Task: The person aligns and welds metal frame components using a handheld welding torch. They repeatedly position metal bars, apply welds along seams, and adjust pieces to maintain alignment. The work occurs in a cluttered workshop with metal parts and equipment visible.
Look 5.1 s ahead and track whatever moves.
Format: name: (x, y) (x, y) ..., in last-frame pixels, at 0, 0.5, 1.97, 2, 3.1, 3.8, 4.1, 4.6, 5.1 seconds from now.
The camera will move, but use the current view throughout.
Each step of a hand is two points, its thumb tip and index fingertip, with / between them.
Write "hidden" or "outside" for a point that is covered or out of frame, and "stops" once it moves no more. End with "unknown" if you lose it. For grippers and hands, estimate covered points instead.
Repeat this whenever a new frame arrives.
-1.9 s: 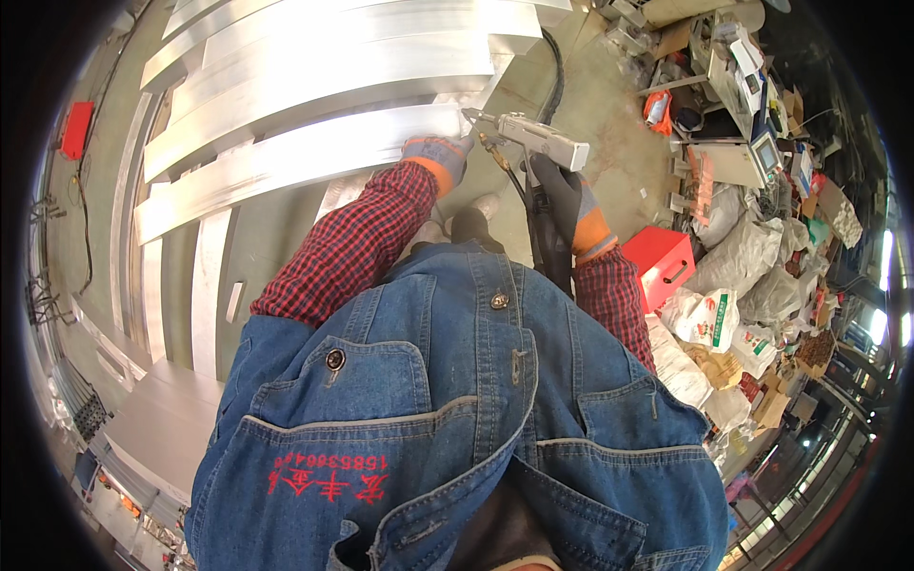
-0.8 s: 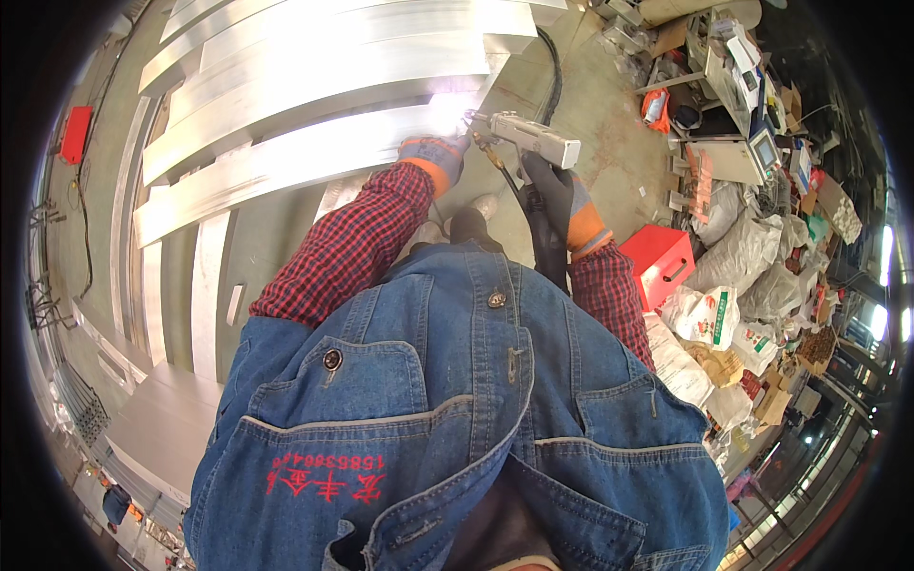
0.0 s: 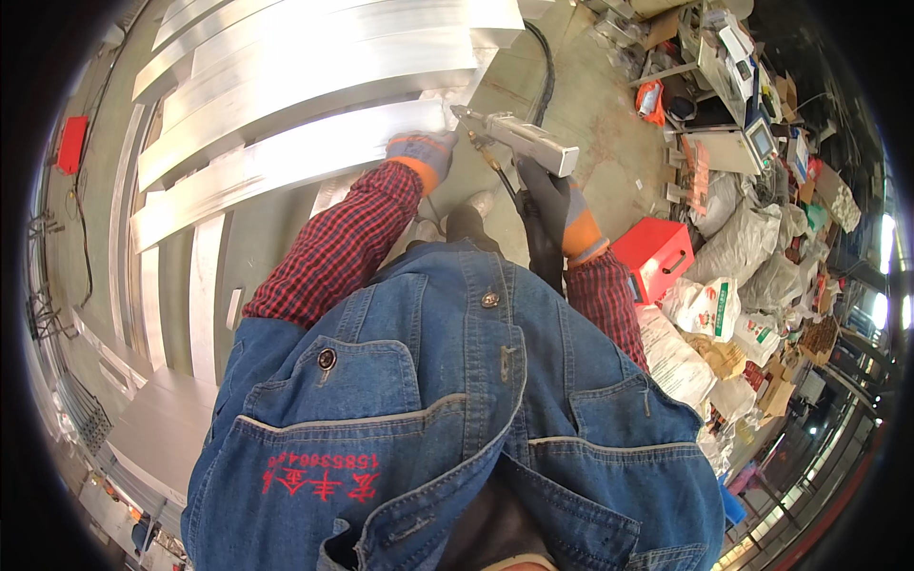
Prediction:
handheld welding torch: (527, 141) (532, 169) (529, 173) (530, 173) (563, 206) (568, 189) (557, 179) (540, 141) (523, 110)
rectangular aluminum bar: (286, 161) (288, 159) (286, 161) (287, 161) (298, 178) (297, 168) (292, 156) stops
left hand: (439, 156)/(445, 143) (421, 170)/(424, 154) (379, 175)/(379, 158) (378, 176)/(378, 158) (288, 191)/(276, 151) (311, 173)/(309, 120) (312, 137)/(305, 120) (386, 138)/(392, 116) (441, 125)/(459, 107)
right hand: (523, 159)/(514, 157) (529, 192)/(519, 180) (521, 209)/(519, 178) (522, 208)/(519, 178) (544, 237)/(543, 229) (555, 215)/(555, 208) (543, 202)/(543, 187) (524, 164)/(531, 163) (506, 127)/(511, 138)

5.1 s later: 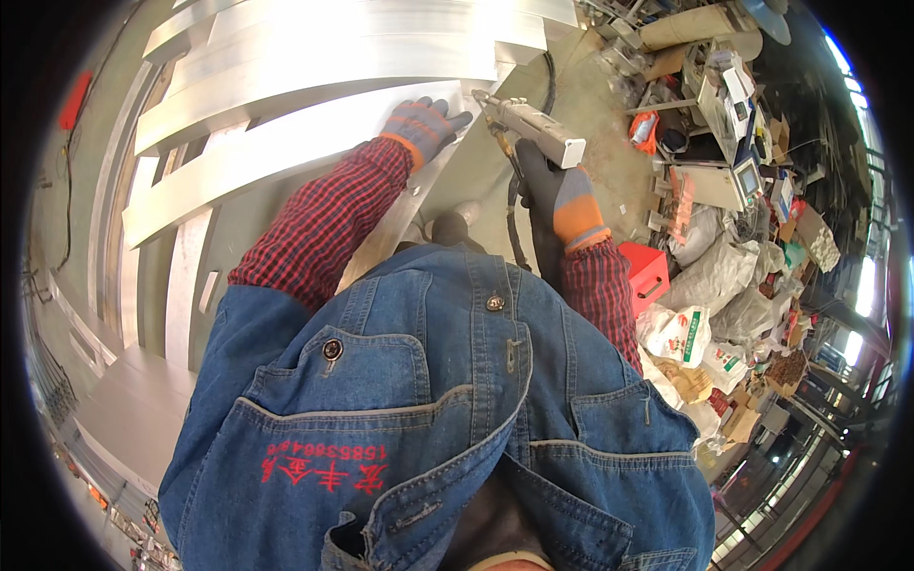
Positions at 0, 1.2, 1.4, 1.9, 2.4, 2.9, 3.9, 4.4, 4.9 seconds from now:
handheld welding torch: (537, 130) (529, 116) (528, 116) (527, 118) (528, 121) (528, 126) (530, 138) (530, 146) (532, 153)
left hand: (449, 132)/(469, 117) (445, 135)/(470, 121) (447, 134)/(472, 120) (443, 135)/(469, 122) (441, 134)/(467, 121) (441, 132)/(468, 119) (450, 136)/(446, 126) stops
right hand: (520, 145)/(520, 155) (510, 130)/(512, 134) (510, 131)/(513, 136) (512, 131)/(510, 144) (510, 137)/(513, 143) (512, 144)/(514, 152) (513, 154)/(513, 160) (514, 162)/(513, 172) (516, 170)/(514, 175)

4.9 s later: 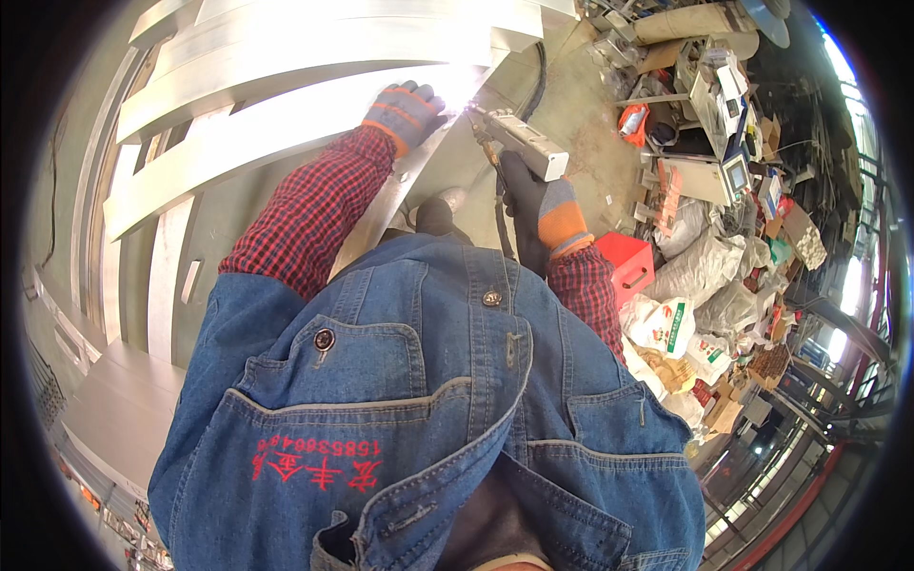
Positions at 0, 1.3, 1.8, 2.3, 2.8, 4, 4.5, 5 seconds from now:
handheld welding torch: (523, 140) (537, 154) (528, 132) (521, 121) (520, 120) hidden hidden hidden
left hand: (434, 119)/(432, 108) (301, 126)/(293, 95) (288, 104)/(275, 86) stops
right hand: (506, 157)/(502, 163) (517, 172)/(517, 177) (511, 154)/(510, 165) (503, 137)/(501, 148) (502, 136)/(501, 147) unknown

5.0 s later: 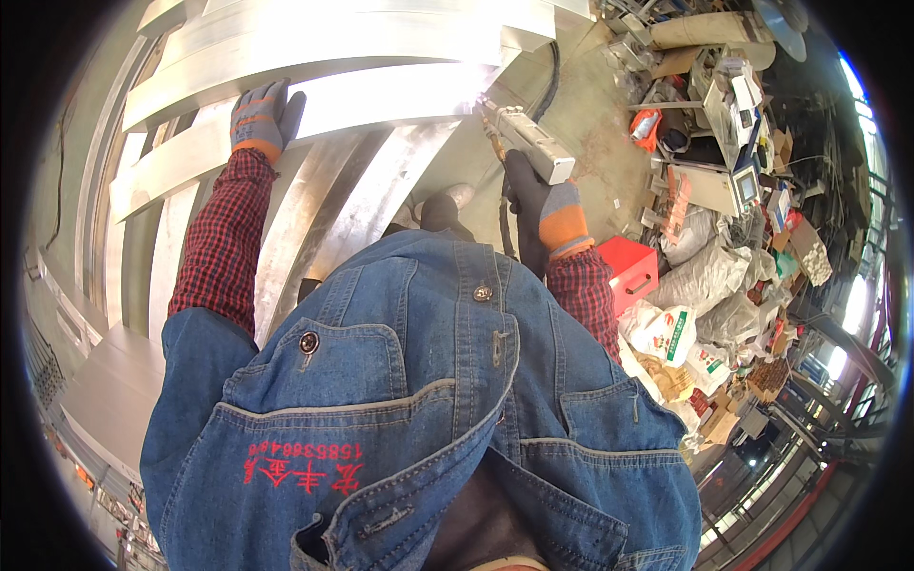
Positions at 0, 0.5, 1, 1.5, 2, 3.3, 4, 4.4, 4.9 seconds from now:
handheld welding torch: hidden (531, 150) (530, 157) (548, 162) (546, 148) (532, 120) (533, 122) (533, 127) (532, 133)

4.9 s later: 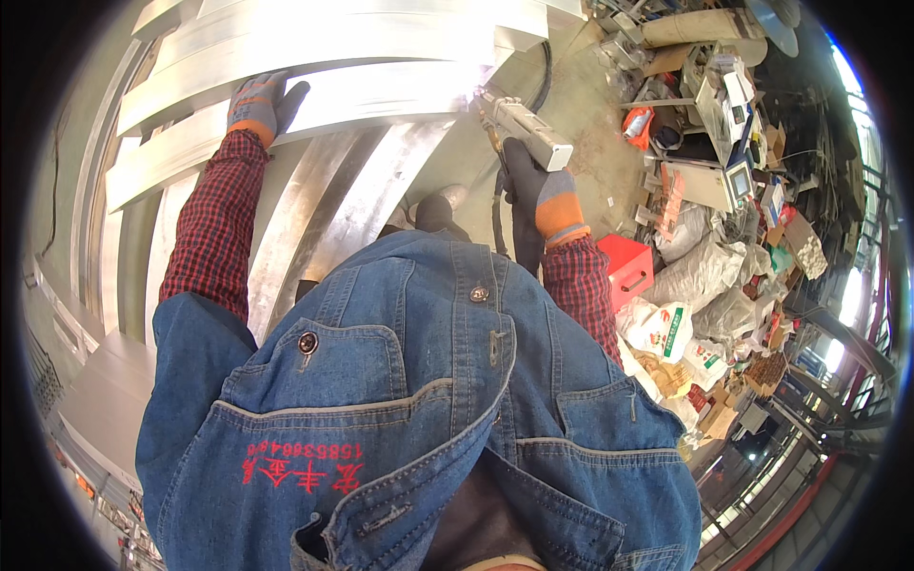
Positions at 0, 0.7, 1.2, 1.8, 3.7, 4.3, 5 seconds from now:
handheld welding torch: (527, 130) (528, 140) (529, 151) (549, 161) (536, 122) (538, 126) (538, 135)
right hand: (510, 144)/(506, 154) (509, 154)/(508, 164) (512, 163)/(510, 173) (526, 176)/(523, 184) (513, 134)/(511, 150) (517, 137)/(515, 154) (515, 147)/(514, 162)

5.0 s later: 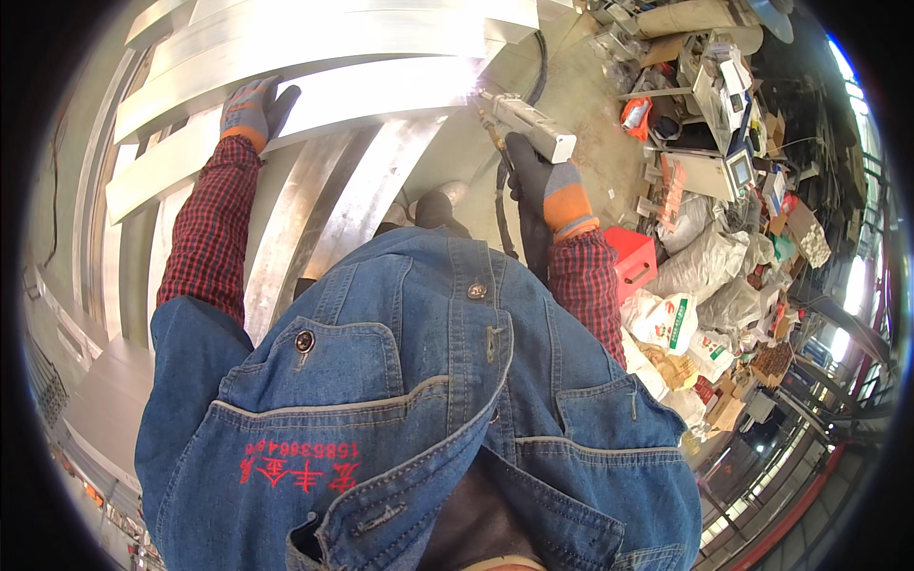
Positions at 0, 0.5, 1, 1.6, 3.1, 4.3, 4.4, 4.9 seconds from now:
handheld welding torch: (531, 126) (531, 132) (532, 142) (582, 152) outside stops
rectangular aluminum bar: (280, 110) (281, 109) (282, 108) (281, 110) (253, 115) stops
rectangular aluminum bar: hidden hidden hidden hidden (179, 475) (205, 465) (199, 468) (93, 351)
left hand: (294, 90)/(276, 79) (294, 89)/(276, 79) (293, 91)/(275, 76) (275, 142)/(286, 79) (291, 108)/(289, 77) (192, 470)/(189, 493) (178, 473)/(174, 485) (84, 373)/(88, 345)
right hand: (509, 138)/(509, 154) (510, 146)/(510, 162) (515, 156)/(513, 168) (555, 164)/(552, 168) outside (320, 151)/(300, 123) (332, 175)/(313, 152) (370, 157)/(358, 134)

